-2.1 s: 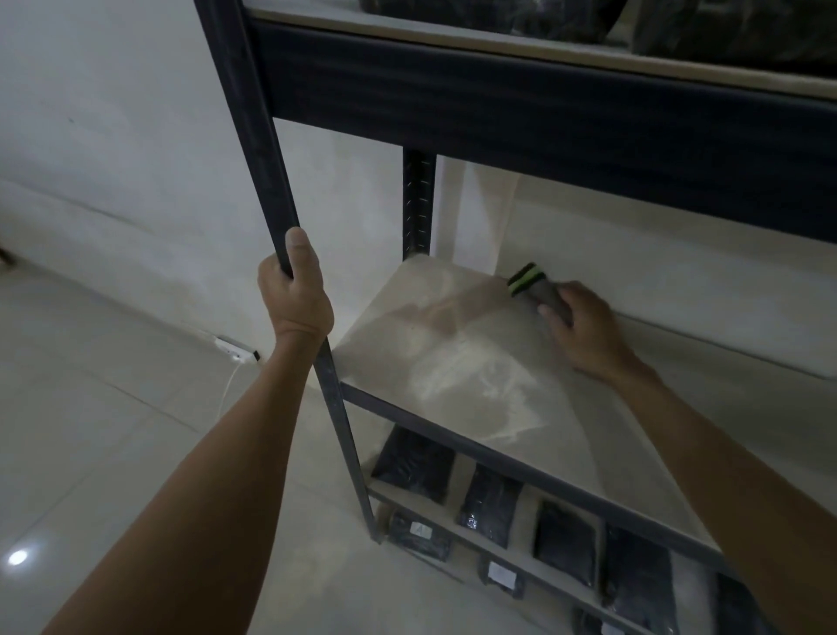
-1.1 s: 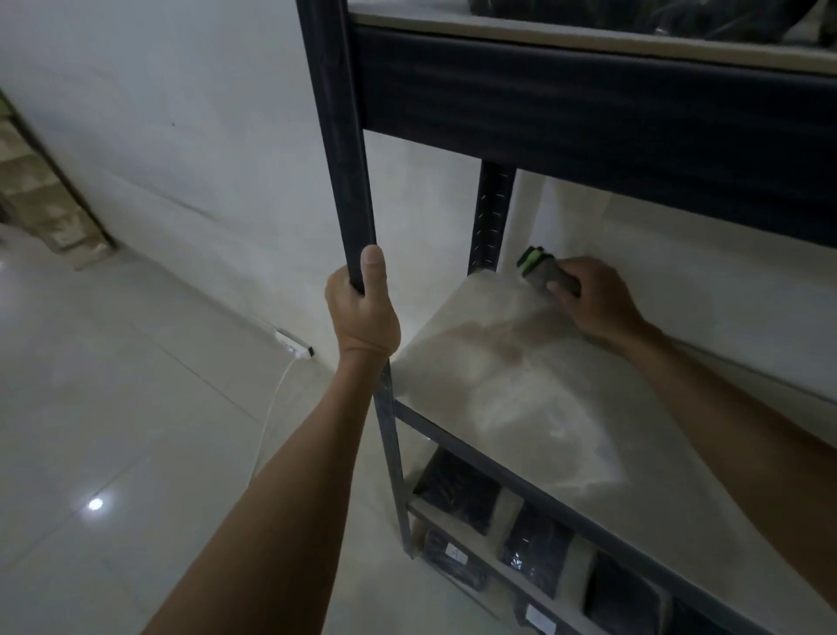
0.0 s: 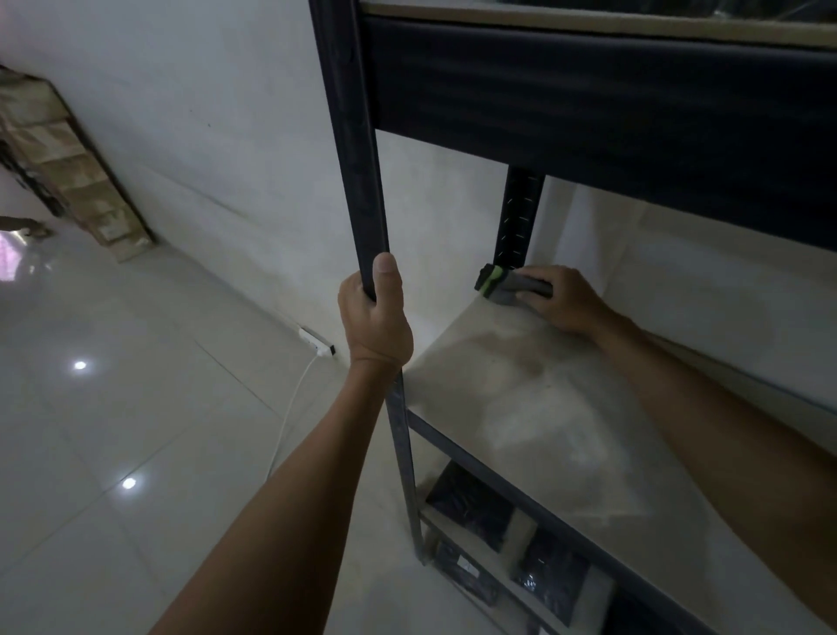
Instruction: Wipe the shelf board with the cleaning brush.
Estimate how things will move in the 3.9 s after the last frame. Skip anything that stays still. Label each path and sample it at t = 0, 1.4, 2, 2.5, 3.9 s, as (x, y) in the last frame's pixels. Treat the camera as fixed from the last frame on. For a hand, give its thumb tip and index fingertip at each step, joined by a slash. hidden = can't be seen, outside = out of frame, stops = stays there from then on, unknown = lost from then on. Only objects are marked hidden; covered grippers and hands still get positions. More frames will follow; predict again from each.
gray cleaning cloth with green and black trim: (510, 284) (463, 366) (465, 393) (505, 327) (574, 426)
left hand: (386, 242)/(392, 299) (379, 247)/(407, 301) (381, 246)/(409, 303) (380, 249)/(413, 301) (384, 247)/(385, 299)
right hand: (519, 299)/(511, 276) (487, 372)/(466, 352) (490, 405)/(462, 388) (516, 345)/(517, 340) (591, 447)/(571, 413)

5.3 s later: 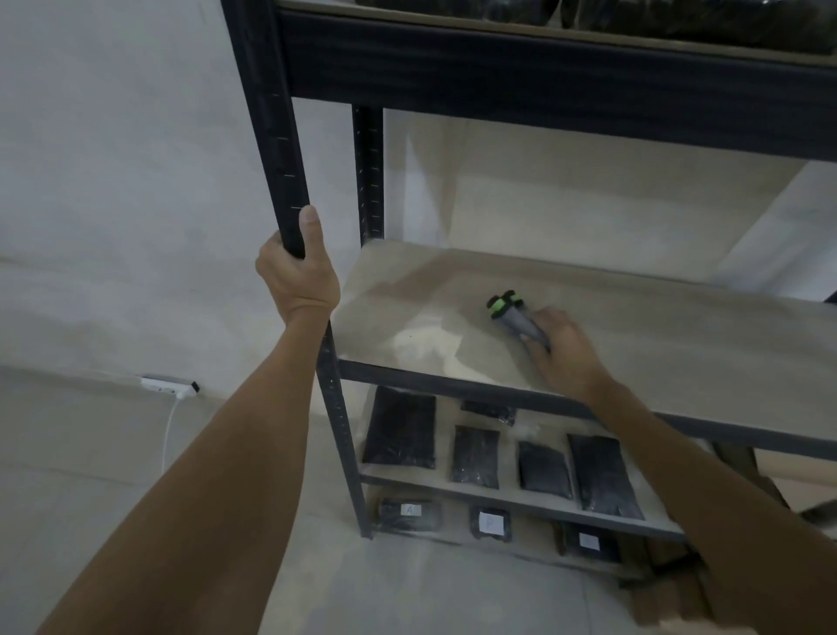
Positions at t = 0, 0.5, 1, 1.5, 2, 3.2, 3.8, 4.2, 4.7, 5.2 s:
gray cleaning cloth with green and black trim: (518, 321) (490, 351) (466, 304) (447, 348) (475, 287) (404, 324) (416, 290) (408, 357) (368, 239) (355, 274)
right hand: (527, 337)/(525, 327) (495, 359)/(488, 353) (468, 318)/(464, 316) (459, 357)/(440, 346) (478, 293)/(486, 306) (421, 335)/(404, 324) (427, 305)/(419, 298) (424, 361)/(408, 364) (378, 244)/(365, 239) (364, 281)/(356, 279)

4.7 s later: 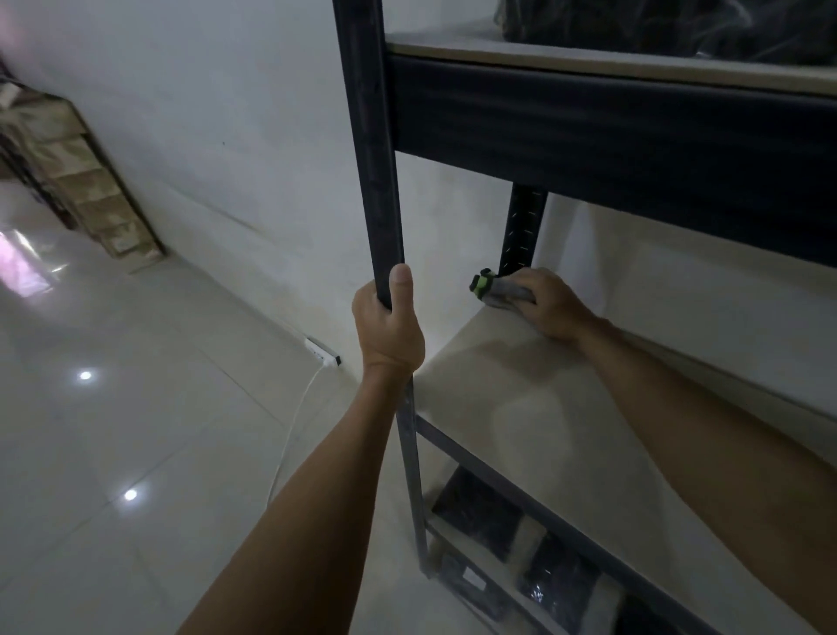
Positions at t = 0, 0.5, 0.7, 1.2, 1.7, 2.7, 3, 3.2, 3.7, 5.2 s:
gray cleaning cloth with green and black trim: (501, 289) (470, 325) (470, 339) (445, 386) (447, 398) (459, 427) (517, 333) (495, 379) (554, 454) (547, 318)
left hand: (401, 254)/(405, 307) (401, 251)/(403, 305) (402, 251)/(404, 307) (402, 255)/(402, 307) (398, 260)/(406, 309) (400, 256)/(397, 310) (399, 254)/(402, 308) (399, 258)/(403, 308) (397, 302)/(390, 312) (564, 311)/(548, 299)
right hand: (509, 298)/(497, 287) (477, 336)/(470, 331) (476, 345)/(469, 343) (450, 384)/(437, 375) (451, 399)/(437, 382) (476, 446)/(446, 426) (525, 351)/(517, 342) (508, 401)/(492, 370) (552, 442)/(539, 440) (745, 472)/(743, 456)

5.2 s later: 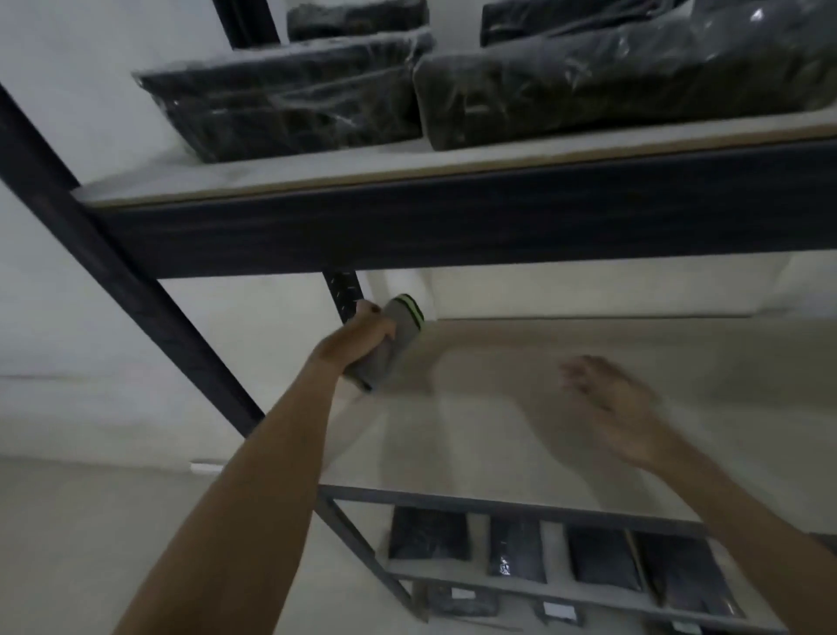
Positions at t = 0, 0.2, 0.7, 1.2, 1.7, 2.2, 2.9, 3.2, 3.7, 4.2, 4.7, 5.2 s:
gray cleaning cloth with green and black trim: (388, 338) (395, 329) (417, 351) (408, 325) (437, 331) (454, 349) (493, 495) (400, 324) (430, 313) (503, 313) (536, 320) (552, 325)
left hand: (397, 327)/(384, 322) (385, 324)/(383, 316) (420, 359)/(420, 325) (407, 332)/(402, 308) (430, 338)/(431, 318) (446, 360)/(454, 332) (483, 495)/(513, 464) (403, 332)/(389, 313) (446, 326)/(427, 314) (503, 326)/(492, 313) (533, 329)/(526, 317) (548, 336)/(540, 322)
right hand: (557, 385)/(552, 375) (597, 409)/(597, 400) (567, 444)/(557, 394) (566, 444)/(557, 394) (566, 445)/(558, 397) (600, 449)/(590, 400) (641, 458)/(627, 408) (696, 453)/(684, 405) (714, 449)/(702, 401) stops

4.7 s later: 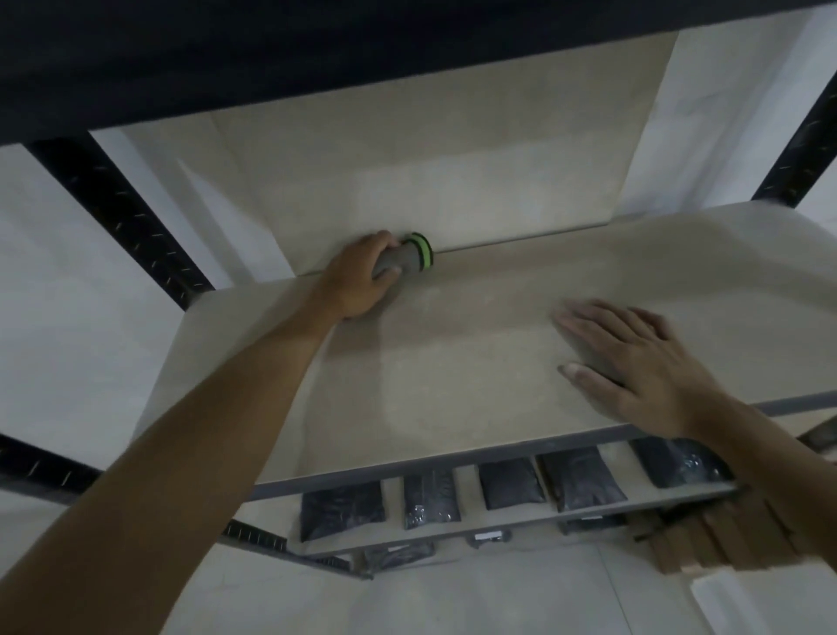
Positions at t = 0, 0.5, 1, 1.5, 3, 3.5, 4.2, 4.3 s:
gray cleaning cloth with green and black trim: (400, 259) (418, 262) (415, 275) (467, 412) (401, 272) (508, 280) (567, 311) (547, 290)
left hand: (397, 270)/(390, 258) (414, 275)/(407, 261) (419, 279)/(408, 268) (461, 419)/(479, 381) (402, 286)/(390, 258) (505, 292)/(482, 276) (572, 326)/(549, 308) (546, 301)/(529, 284)
right hand: (572, 363)/(561, 315) (573, 366)/(562, 316) (573, 364)/(562, 315) (574, 366)/(564, 318) (694, 362)/(649, 302) (747, 351)/(702, 301) stops

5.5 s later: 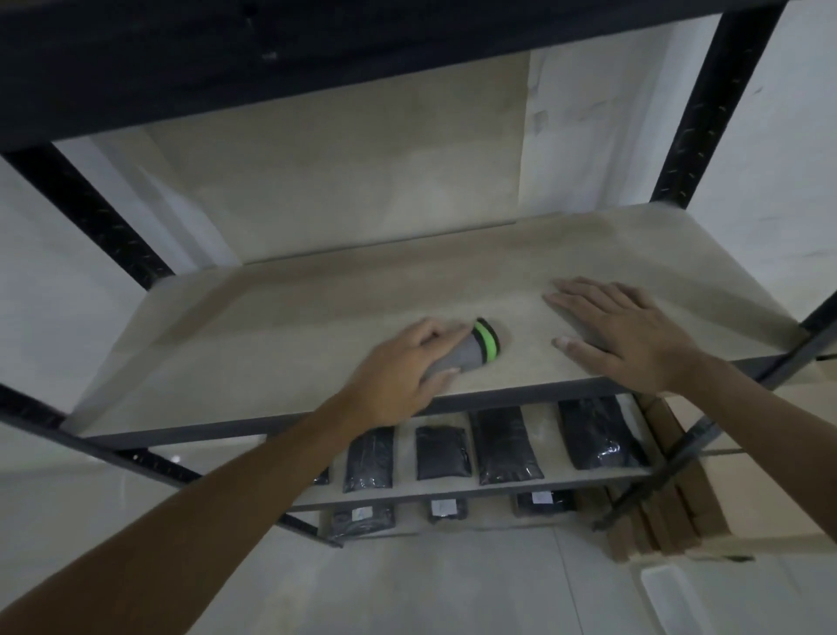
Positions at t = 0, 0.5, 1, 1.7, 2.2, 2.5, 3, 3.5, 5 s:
gray cleaning cloth with green and black trim: (462, 352) (459, 338) (448, 323) (428, 234) (531, 291) (485, 232) (521, 273) (586, 379) (524, 239)
left hand: (456, 364)/(467, 320) (454, 350)/(458, 305) (443, 337)/(450, 296) (422, 243)/(414, 224) (524, 302)/(527, 283) (477, 241)/(470, 226) (516, 282)/(512, 265) (572, 383)/(580, 368) (527, 249)/(509, 236)
right hand: (564, 335)/(552, 292) (563, 336)/(551, 293) (564, 334)/(552, 293) (650, 309)/(638, 273) (657, 305)/(643, 272) (655, 307)/(641, 273) (657, 306)/(644, 274) (657, 309)/(646, 276) outside

